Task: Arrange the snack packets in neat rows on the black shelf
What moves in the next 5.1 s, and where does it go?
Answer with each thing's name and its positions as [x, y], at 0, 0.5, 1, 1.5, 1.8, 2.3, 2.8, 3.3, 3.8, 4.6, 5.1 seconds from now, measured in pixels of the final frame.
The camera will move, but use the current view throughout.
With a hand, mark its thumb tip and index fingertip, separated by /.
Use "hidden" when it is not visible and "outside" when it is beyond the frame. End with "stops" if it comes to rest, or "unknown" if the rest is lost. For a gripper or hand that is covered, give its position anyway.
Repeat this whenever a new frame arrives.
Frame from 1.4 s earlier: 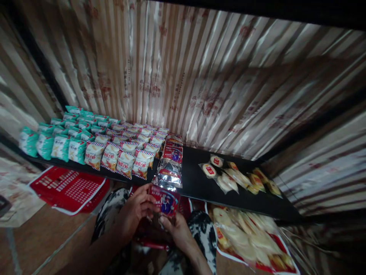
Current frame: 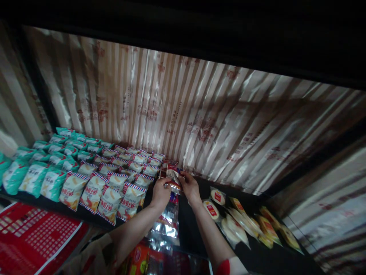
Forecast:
red and silver foil snack packet: hidden hidden hidden hidden hidden hidden hidden hidden outside [181, 239] [176, 187]
left hand: [169, 186]/[171, 179] [168, 180]/[169, 176] [168, 180]/[171, 176] [166, 180]/[167, 178] [164, 180]/[165, 178] [132, 274]/[137, 274] outside outside [146, 271]/[152, 268] [170, 269]/[172, 251] [166, 199]/[163, 185]
right hand: [181, 176]/[180, 173] [175, 172]/[173, 170] [178, 173]/[174, 172] [174, 174]/[172, 175] [176, 175]/[173, 174] [184, 254]/[181, 251] outside outside outside [188, 254]/[186, 236] [183, 185]/[188, 177]

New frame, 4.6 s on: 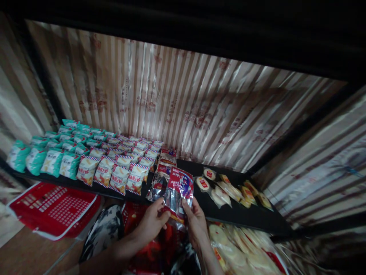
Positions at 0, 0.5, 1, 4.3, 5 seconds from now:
red and silver foil snack packet: [178, 196] [174, 164] [169, 161] stops
left hand: [170, 212]/[172, 204] [166, 172]/[164, 162] [164, 169]/[163, 165] [155, 268]/[153, 264] [164, 237]/[163, 219]
right hand: [183, 200]/[182, 193] [179, 160]/[184, 156] [175, 160]/[176, 156] [152, 274]/[149, 253] [181, 241]/[178, 235]

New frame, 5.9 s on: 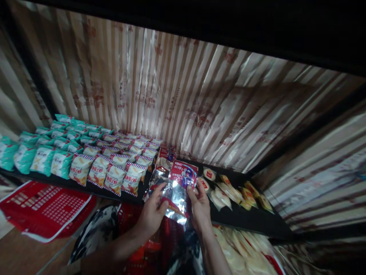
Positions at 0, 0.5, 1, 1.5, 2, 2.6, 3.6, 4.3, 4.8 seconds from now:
red and silver foil snack packet: [180, 189] [167, 164] [166, 163] [165, 164] [165, 163] [164, 167] stops
red and silver foil snack packet: hidden hidden hidden hidden hidden hidden hidden [157, 246] [166, 223]
left hand: [168, 202]/[165, 185] [159, 175]/[162, 166] [158, 177]/[160, 168] [161, 180]/[159, 169] [161, 180]/[159, 168] [143, 187]/[148, 182] unknown
right hand: [189, 185]/[195, 176] [176, 161]/[176, 155] [172, 163]/[174, 158] [170, 162]/[172, 157] [170, 162]/[172, 156] [191, 203]/[192, 196] outside [163, 243]/[159, 220] [166, 246]/[160, 237]

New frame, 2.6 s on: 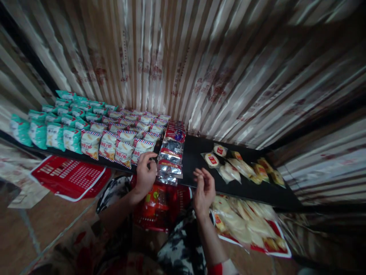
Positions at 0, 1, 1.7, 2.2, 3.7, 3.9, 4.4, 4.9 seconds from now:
red and silver foil snack packet: hidden hidden [167, 210] [176, 193] [176, 143] stops
right hand: [202, 177]/[202, 170] [154, 245]/[148, 230] [173, 209]/[168, 191] [176, 213]/[171, 204] [179, 127]/[182, 125] [178, 128]/[180, 126] stops

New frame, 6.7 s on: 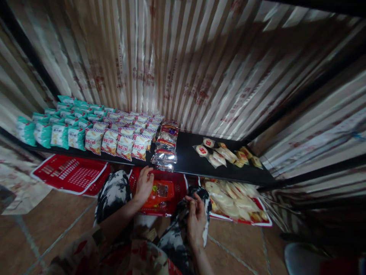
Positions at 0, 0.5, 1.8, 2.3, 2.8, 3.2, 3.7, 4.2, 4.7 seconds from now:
left hand: [151, 174]/[153, 169] [145, 190]/[148, 187] [158, 140]/[157, 139] [166, 136]/[161, 133] [167, 137]/[164, 134] [166, 136]/[164, 134] [166, 136]/[163, 133] [163, 138]/[160, 135] [158, 192]/[160, 187]
right hand: [193, 199]/[194, 194] [181, 193]/[182, 187] [187, 143]/[183, 141] [184, 135]/[179, 134] [181, 133]/[174, 136] [180, 132]/[172, 137] [180, 133]/[172, 135] [190, 149]/[183, 148] [167, 185]/[164, 185]

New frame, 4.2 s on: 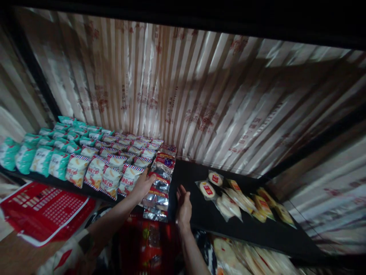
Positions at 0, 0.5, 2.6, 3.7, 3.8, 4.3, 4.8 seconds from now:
orange snack packet: [151, 238] [151, 233] [150, 233] [190, 207] [191, 198] [184, 171] [180, 169]
left hand: [155, 174]/[153, 169] [140, 255]/[145, 247] [132, 259]/[138, 253] [185, 225]/[178, 207] [186, 221]/[181, 203] [190, 184]/[187, 178] [189, 180]/[188, 175]
right hand: [189, 192]/[181, 186] [155, 244]/[152, 241] [147, 255]/[145, 243] [208, 218]/[204, 209] [208, 204]/[204, 198] [195, 169]/[193, 167] [192, 170]/[193, 163]

